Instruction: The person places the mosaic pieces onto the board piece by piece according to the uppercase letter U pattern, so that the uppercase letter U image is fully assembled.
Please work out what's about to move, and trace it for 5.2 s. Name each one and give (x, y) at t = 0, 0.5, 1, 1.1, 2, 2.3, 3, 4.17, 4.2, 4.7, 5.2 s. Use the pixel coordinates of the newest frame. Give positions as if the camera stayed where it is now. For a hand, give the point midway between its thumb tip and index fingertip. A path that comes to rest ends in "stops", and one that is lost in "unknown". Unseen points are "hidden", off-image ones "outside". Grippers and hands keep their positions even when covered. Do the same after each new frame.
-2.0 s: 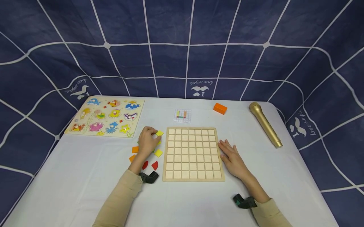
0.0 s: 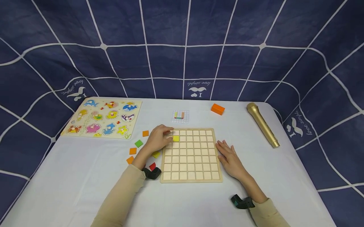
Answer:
yellow square tile: (155, 143) (155, 143) (155, 143) (155, 143) (154, 140) (155, 139) (175, 143) stops
left hand: (170, 134) (151, 139) (151, 143) (151, 143) (150, 143) (152, 141) (172, 145) (154, 147) (153, 148) (154, 154) (153, 156)

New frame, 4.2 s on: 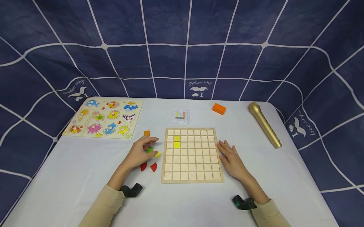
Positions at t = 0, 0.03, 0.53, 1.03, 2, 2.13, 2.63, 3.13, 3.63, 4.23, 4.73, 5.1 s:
yellow square tile: (158, 154) (158, 154) (158, 154) (157, 154) (163, 147) (167, 147) (177, 151) stops
left hand: (155, 147) (154, 149) (155, 154) (154, 156) (160, 150) (165, 150) (174, 153) (174, 152) (148, 152) (140, 167) stops

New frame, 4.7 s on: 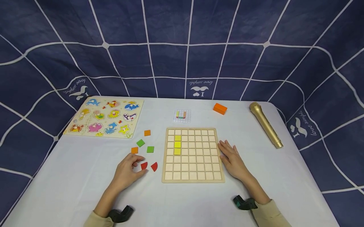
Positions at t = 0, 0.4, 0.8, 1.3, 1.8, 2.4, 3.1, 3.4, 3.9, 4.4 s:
red quarter-circle tile: (144, 165) (144, 165) (144, 165) (144, 165) (144, 164) (155, 156) (177, 157) stops
left hand: (142, 168) (142, 169) (142, 168) (142, 167) (141, 167) (154, 160) (176, 160) (177, 160) (161, 150) (146, 149)

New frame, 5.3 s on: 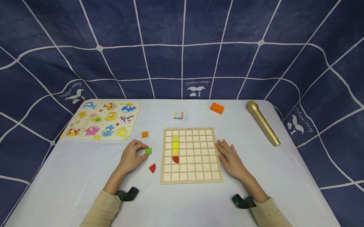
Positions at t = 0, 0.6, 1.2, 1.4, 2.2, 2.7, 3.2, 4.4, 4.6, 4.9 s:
green square tile: (148, 151) (159, 151) (182, 157) stops
green square tile: (138, 144) (138, 144) (138, 144) (138, 144) (138, 144) (138, 144) (138, 144) (144, 143) (155, 144) (175, 150)
left hand: (145, 153) (156, 153) (179, 160) (181, 160) (175, 156) (134, 144) (133, 147) (140, 145) (151, 147) (172, 153)

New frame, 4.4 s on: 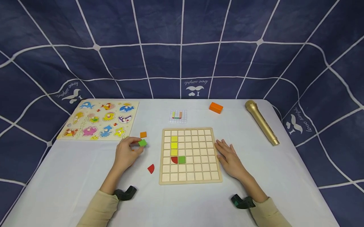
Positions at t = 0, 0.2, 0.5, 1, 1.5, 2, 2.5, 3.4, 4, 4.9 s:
green square tile: (142, 143) (153, 144) (174, 150) (190, 159) stops
red quarter-circle tile: (151, 168) (151, 168) (151, 168) (151, 168) (151, 168) (151, 168) (151, 168) (151, 166) (181, 158) (197, 159)
left hand: (139, 145) (150, 147) (170, 153) (187, 161) (187, 160) (155, 157) (149, 169) (148, 170) (179, 161) (195, 162)

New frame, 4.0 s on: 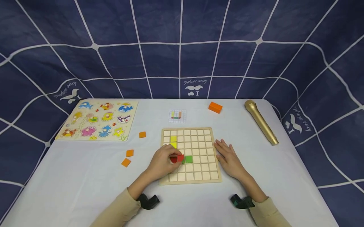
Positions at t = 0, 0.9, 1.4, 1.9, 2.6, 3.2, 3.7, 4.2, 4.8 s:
red quarter-circle tile: (180, 158) (196, 158) stops
orange square tile: (126, 163) (126, 163) (126, 163) (126, 163) (126, 163) (126, 162) (127, 161) (150, 151) (189, 148)
left hand: (179, 162) (195, 161) (183, 156) (131, 153) (123, 162) (121, 164) (123, 163) (147, 154) (188, 151)

